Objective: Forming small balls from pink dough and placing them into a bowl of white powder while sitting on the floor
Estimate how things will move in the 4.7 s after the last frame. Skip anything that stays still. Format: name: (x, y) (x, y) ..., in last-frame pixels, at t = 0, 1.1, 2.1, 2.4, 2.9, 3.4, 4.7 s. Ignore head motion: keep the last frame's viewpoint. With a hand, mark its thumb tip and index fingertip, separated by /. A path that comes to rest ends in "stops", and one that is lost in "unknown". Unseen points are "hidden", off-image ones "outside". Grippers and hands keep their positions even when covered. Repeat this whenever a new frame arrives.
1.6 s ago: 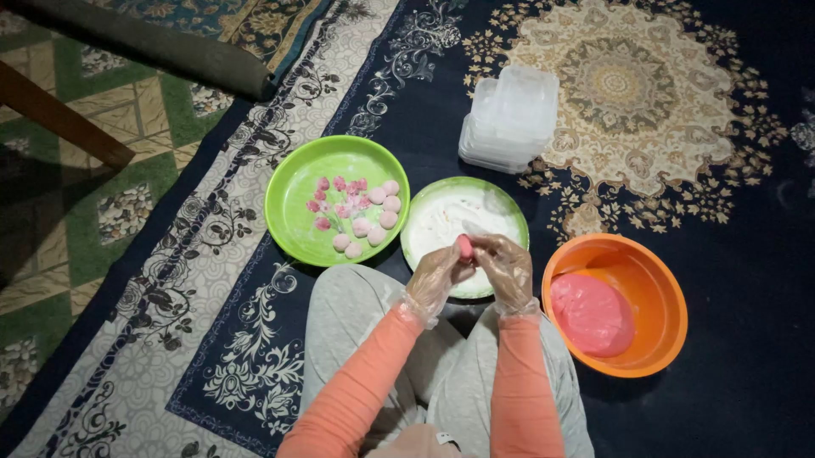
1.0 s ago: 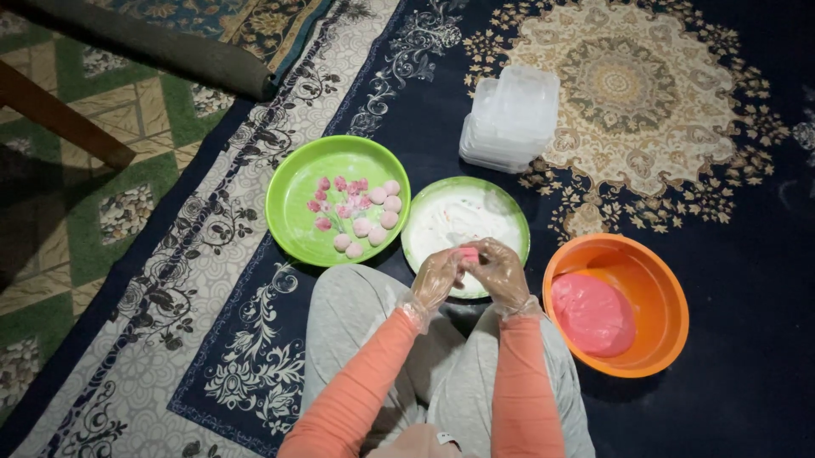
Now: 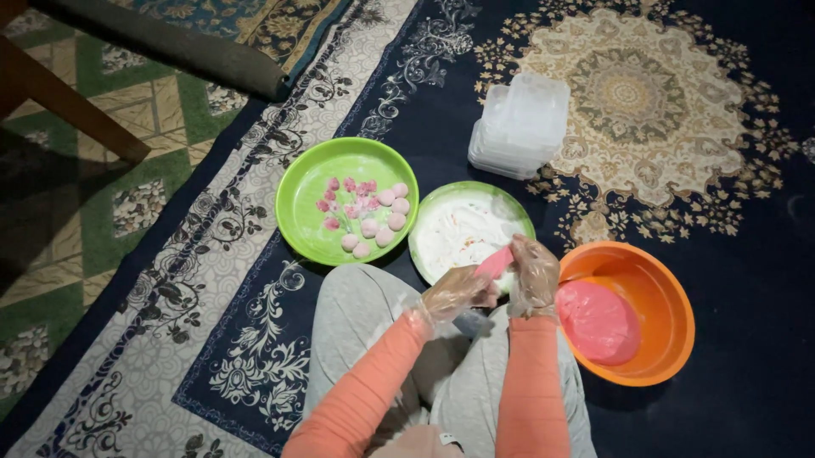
small pink dough ball: (494, 263) (478, 248) (497, 263) (496, 268) (484, 256) (471, 246) (488, 264)
left hand: (487, 276)/(492, 281) (480, 248)/(485, 258) (482, 279)/(489, 288) (477, 284)/(477, 296) (472, 263)/(476, 264) (468, 246)/(474, 250) (480, 280)/(480, 286)
right hand: (513, 242)/(517, 236) (477, 259)/(506, 216) (513, 245)/(512, 246) (520, 245)/(519, 249) (495, 247)/(502, 239) (488, 259)/(479, 236) (506, 244)/(501, 253)

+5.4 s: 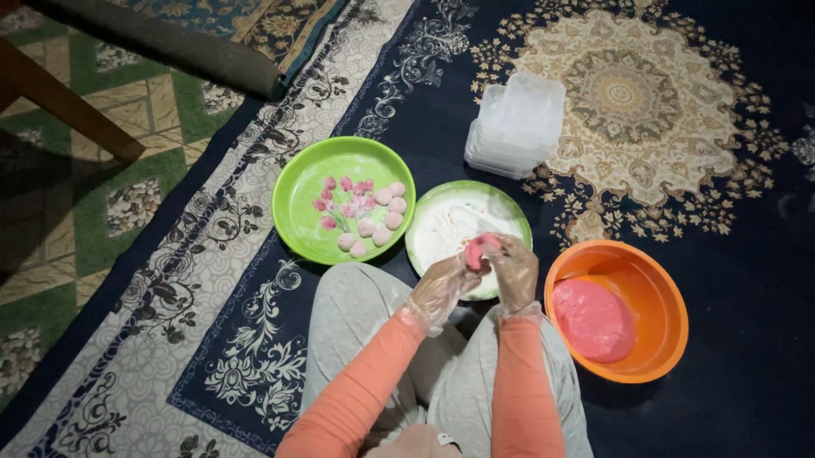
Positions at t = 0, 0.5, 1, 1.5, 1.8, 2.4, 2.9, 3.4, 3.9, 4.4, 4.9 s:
small pink dough ball: (479, 249) (455, 246) (472, 240) (463, 246) (467, 249) (474, 249) (465, 258) (469, 260) (478, 237) (471, 225) (467, 219)
left hand: (466, 256)/(476, 260) (452, 239)/(459, 251) (453, 245)/(437, 216) (453, 237)/(467, 235) (458, 243)/(474, 249) (469, 250)/(476, 251) (461, 254)/(467, 256) (469, 266)/(473, 264) (474, 240)/(477, 235) (468, 225)/(481, 227) (470, 213)/(477, 226)
right hand: (481, 245)/(487, 235) (477, 262)/(477, 227) (463, 245)/(476, 236) (461, 254)/(469, 240) (463, 255)/(485, 218) (464, 254)/(484, 223) (464, 259)/(468, 240) (476, 249)/(480, 239) (486, 241)/(497, 231) (472, 237)/(481, 224) (492, 248)/(488, 235)

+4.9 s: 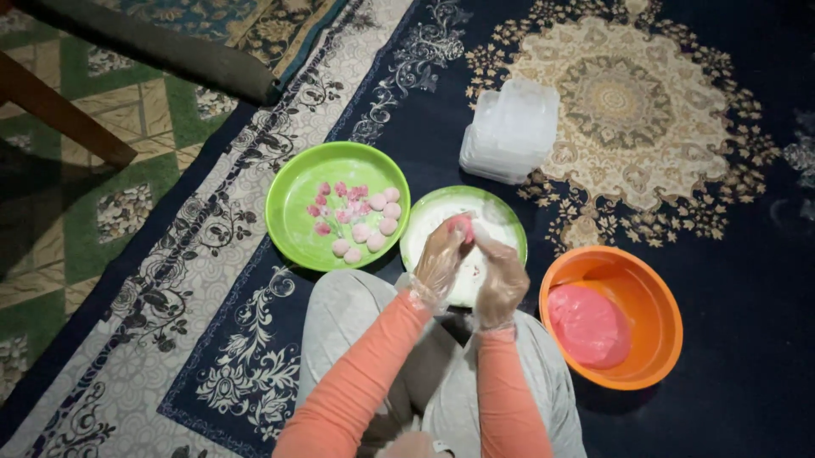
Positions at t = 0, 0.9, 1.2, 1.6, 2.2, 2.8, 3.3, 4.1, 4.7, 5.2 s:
small pink dough ball: (461, 226) (476, 249) (470, 254) (472, 249) (467, 255) (452, 260) (462, 260) (458, 255) (449, 262) (472, 256)
left hand: (464, 220)/(471, 233) (466, 238)/(473, 256) (463, 236)/(472, 254) (484, 257)/(476, 230) (446, 227)/(470, 232) (445, 243)/(460, 250) (447, 246)/(475, 255) (452, 245)/(465, 236) (432, 248)/(448, 245) (411, 247)/(431, 247)
right hand: (486, 256)/(482, 243) (459, 263)/(481, 231) (454, 270)/(468, 240) (466, 256)/(478, 246) (461, 257)/(477, 247) (451, 258)/(458, 243) (477, 254)/(477, 241) (479, 250)/(477, 235) (466, 258)/(473, 236) (480, 243)/(466, 244)

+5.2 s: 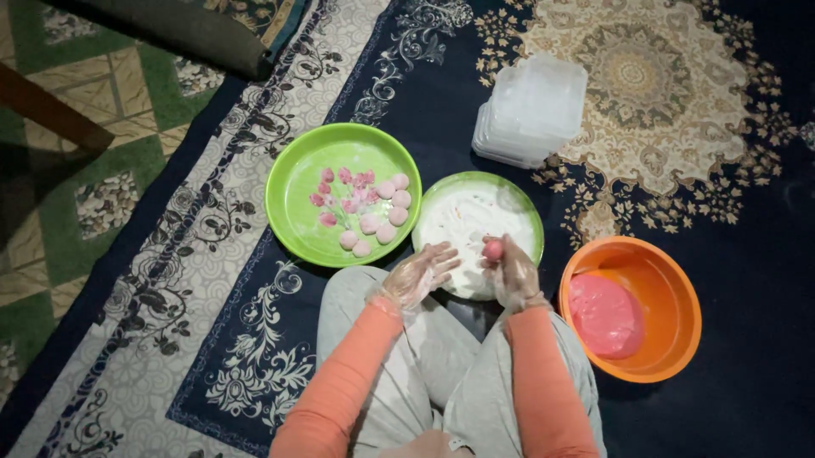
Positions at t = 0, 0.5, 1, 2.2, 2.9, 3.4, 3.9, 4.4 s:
small pink dough ball: (493, 251) (509, 249) hidden hidden (490, 246) (469, 252) (464, 257) hidden
left hand: (430, 243)/(450, 242) (421, 231)/(437, 229) (423, 228)/(440, 225) (417, 223)/(434, 217) stops
right hand: (503, 238)/(486, 238) (505, 242)/(506, 241) (497, 229)/(500, 229) (469, 268)/(468, 253) (494, 237)/(500, 237) (469, 251)/(473, 243) (476, 254)/(477, 251) (461, 282)/(453, 276)

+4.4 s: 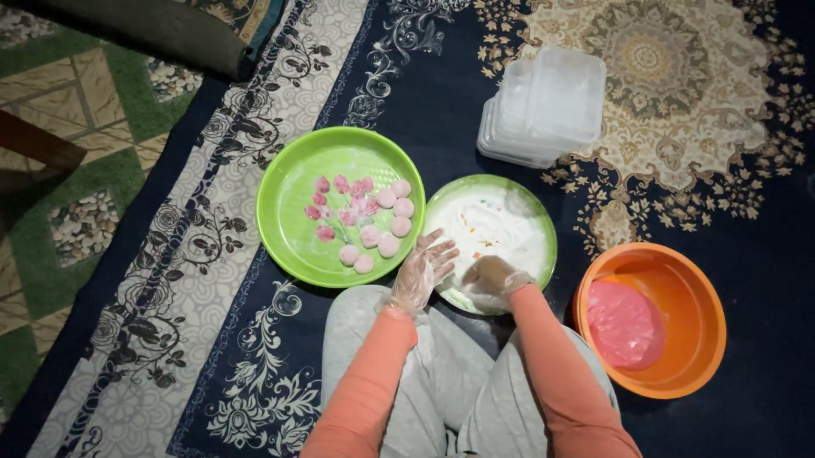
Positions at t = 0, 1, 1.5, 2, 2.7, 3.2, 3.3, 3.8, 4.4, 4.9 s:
small pink dough ball: hidden hidden (490, 243) (489, 247) (488, 254) (486, 259) (486, 260) (452, 248) (344, 226) (356, 210)
left hand: (421, 234)/(439, 229) (423, 234)/(441, 229) (485, 262)/(482, 242) (517, 245)/(520, 255) (494, 247)/(500, 266) (499, 250)/(499, 254) (510, 250)/(515, 270) (455, 253)/(462, 247) (356, 215)/(376, 208) (354, 201)/(394, 202)
right hand: (470, 289)/(460, 283) (494, 272)/(499, 274) (497, 248)/(505, 240) (509, 251)/(512, 226) (528, 252)/(507, 221) (489, 243)/(487, 221) (509, 243)/(513, 216) (552, 250)/(536, 228) (552, 245)/(532, 231) (593, 255)/(579, 235)

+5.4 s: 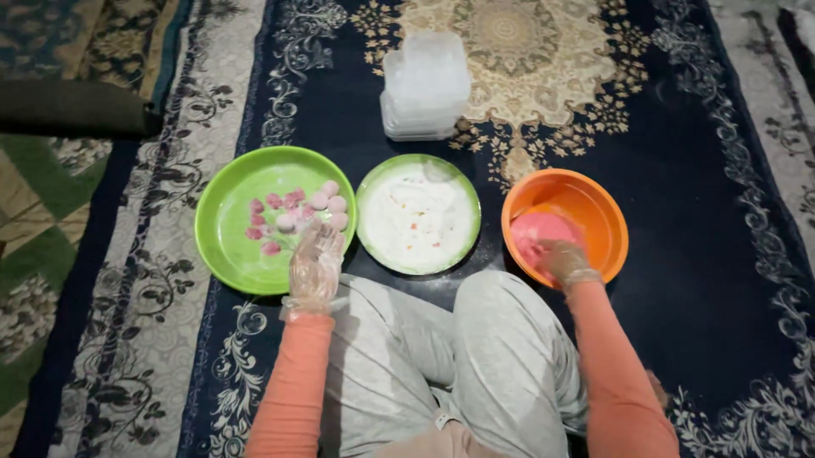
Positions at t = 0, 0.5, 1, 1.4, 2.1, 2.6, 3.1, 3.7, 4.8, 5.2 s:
large lump of pink dough: (545, 238) (545, 238) (545, 238) (551, 251) (547, 253) (556, 240) (552, 221) (540, 218) (542, 214) (539, 220)
orange plastic bowl: (565, 229) (565, 229) (565, 229) (565, 229) (565, 229) (565, 229) (559, 220) (553, 209) stops
left hand: (320, 209)/(323, 207) (338, 219)/(345, 206) (305, 231)/(315, 220) (278, 258)/(287, 245) (371, 236)/(384, 215) (425, 210)/(437, 194) (477, 207)/(488, 198) (497, 225)/(502, 220) (504, 244)/(509, 231) (497, 238)/(502, 224)
right hand: (528, 272)/(532, 244) (522, 252)/(528, 245) (528, 246)/(530, 245) (538, 255)/(537, 257) (524, 271)/(526, 259) (530, 251)/(538, 244) (515, 222)/(518, 224) (505, 248)/(489, 215) (512, 243)/(509, 240) (521, 231)/(515, 230)

